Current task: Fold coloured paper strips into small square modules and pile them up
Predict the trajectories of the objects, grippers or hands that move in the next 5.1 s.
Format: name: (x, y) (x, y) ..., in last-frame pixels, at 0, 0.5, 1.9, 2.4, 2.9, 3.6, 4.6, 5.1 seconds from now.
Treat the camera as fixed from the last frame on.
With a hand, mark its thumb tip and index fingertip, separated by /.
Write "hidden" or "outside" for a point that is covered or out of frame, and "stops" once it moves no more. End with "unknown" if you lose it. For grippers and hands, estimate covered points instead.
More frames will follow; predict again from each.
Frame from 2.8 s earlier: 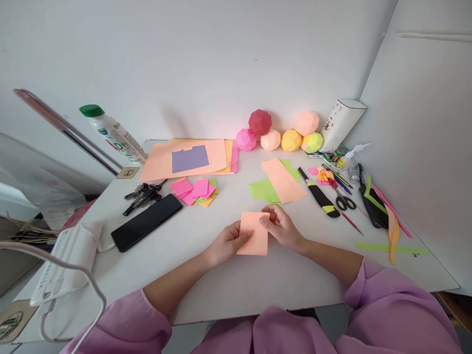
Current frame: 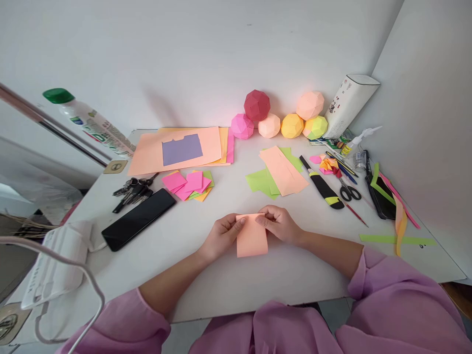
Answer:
peach paper strip: (251, 236) (249, 245) (255, 209) (254, 226) (264, 266) (263, 266) (265, 233) (246, 238)
left hand: (246, 219)/(250, 223) (249, 225)/(250, 233) (245, 218)/(238, 228) (243, 221)/(234, 229) (255, 247)/(242, 253) (254, 248)/(241, 254) (240, 238)/(236, 248) (238, 217)/(257, 215)
right hand: (258, 219)/(260, 222) (258, 224)/(258, 227) (272, 197)/(274, 201) (270, 203)/(269, 206) (256, 245)/(255, 245) (253, 240)/(253, 238) (263, 206)/(267, 212) (262, 259)/(262, 259)

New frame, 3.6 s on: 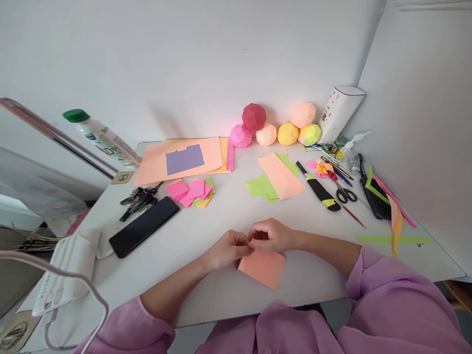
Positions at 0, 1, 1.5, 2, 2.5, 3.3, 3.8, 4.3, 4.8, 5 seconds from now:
peach paper strip: (263, 267) (264, 236) (245, 239) (245, 234) (250, 244) (251, 240) (244, 229) (241, 229) (245, 231) (249, 240)
left hand: (254, 250)/(242, 256) (240, 241)/(237, 251) (238, 220)/(256, 218) (242, 224)/(252, 216) (247, 232)/(251, 212) (248, 232)/(254, 218) (238, 218)/(244, 207) (238, 217)/(242, 208) (241, 224)/(244, 210) (245, 231)/(248, 213)
right hand: (253, 242)/(253, 241) (262, 209)/(266, 215) (261, 258)/(261, 258) (263, 235)/(261, 241) (256, 227)/(258, 229) (258, 224)/(263, 229) (267, 225)/(260, 217) (255, 241)/(255, 248) (260, 229)/(257, 222) (259, 223)/(257, 222)

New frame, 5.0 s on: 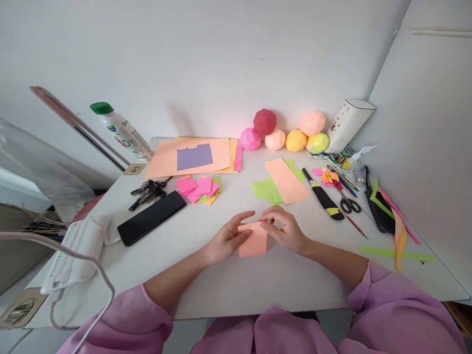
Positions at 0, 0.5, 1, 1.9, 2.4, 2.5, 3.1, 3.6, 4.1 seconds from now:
left hand: (250, 231)/(253, 214) (240, 212)/(263, 236) (253, 234)/(261, 225) (251, 230)/(257, 228) (249, 230)/(260, 229) (249, 230)/(260, 229) (248, 231)/(259, 227) stops
right hand: (264, 224)/(262, 224) (273, 239)/(267, 244) (267, 223)/(264, 228) (268, 227)/(265, 233) (267, 227)/(265, 234) (267, 227)/(265, 234) (266, 227)/(267, 232) (265, 226)/(261, 229) (264, 229)/(259, 225)

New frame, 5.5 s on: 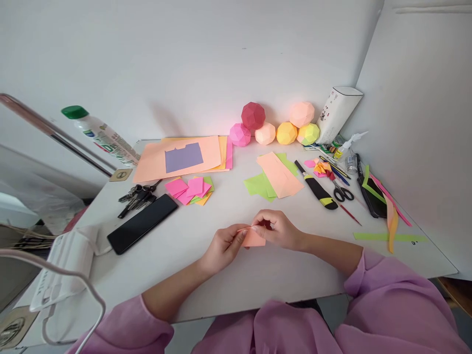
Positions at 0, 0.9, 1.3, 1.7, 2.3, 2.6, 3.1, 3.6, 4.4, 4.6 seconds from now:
peach paper strip: (254, 238) (253, 229) (251, 234) (247, 224) (239, 216) (246, 222) (247, 221) (253, 215) (248, 222) (244, 221)
left hand: (246, 232)/(254, 230) (254, 236)/(252, 241) (252, 245)/(245, 253) (248, 235)/(245, 241) (243, 226)/(236, 237) (248, 232)/(245, 237) (246, 238)/(248, 240) (235, 221)/(234, 225) (247, 236)/(246, 239) (246, 234)/(242, 241)
right hand: (256, 228)/(256, 231) (258, 220)/(260, 222) (255, 225)/(259, 228) (253, 234)/(253, 218) (260, 219)/(258, 204) (254, 232)/(250, 213) (254, 232)/(251, 215) (258, 224)/(257, 210) (255, 235)/(253, 218) (257, 232)/(256, 215)

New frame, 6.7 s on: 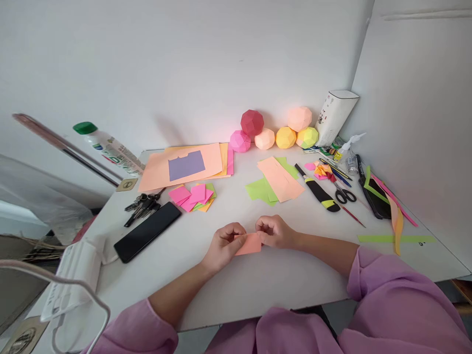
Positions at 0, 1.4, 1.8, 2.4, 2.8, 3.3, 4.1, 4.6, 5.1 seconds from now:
peach paper strip: (249, 244) (195, 193) stops
peach paper strip: (279, 180) (279, 180) (278, 178) (264, 205) (248, 237) (253, 242) (247, 256) (258, 221) (240, 232)
left hand: (246, 236)/(242, 242) (213, 205)/(216, 208) (236, 218)/(238, 217) (237, 215)/(251, 219) (243, 222)/(251, 219) (246, 231)/(250, 235) (244, 233)/(251, 240) (231, 224)/(237, 254) (239, 222)/(245, 219)
right hand: (260, 237)/(262, 236) (275, 209)/(270, 197) (284, 201)/(280, 198) unknown

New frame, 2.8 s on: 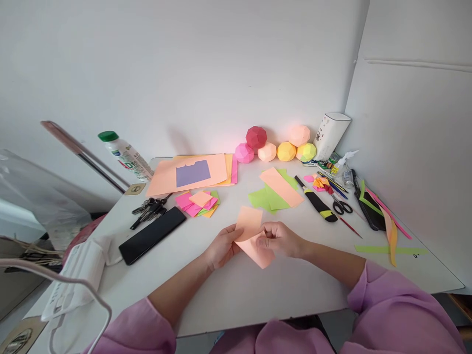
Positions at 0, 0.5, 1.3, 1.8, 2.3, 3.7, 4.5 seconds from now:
peach paper strip: (253, 237) (258, 240) (253, 252) (265, 219) (246, 232) (256, 242) (255, 237)
left hand: (246, 227)/(253, 225) (249, 234)/(253, 239) (247, 236)/(253, 243) (235, 227)/(240, 257) (243, 226)/(247, 224) (249, 230)/(251, 234) (247, 230)/(252, 234)
right hand: (258, 241)/(261, 243) (261, 233)/(276, 234) (260, 232)/(269, 241) (275, 221)/(275, 229) (258, 236)/(267, 244) (258, 231)/(262, 237) (259, 230)/(264, 238)

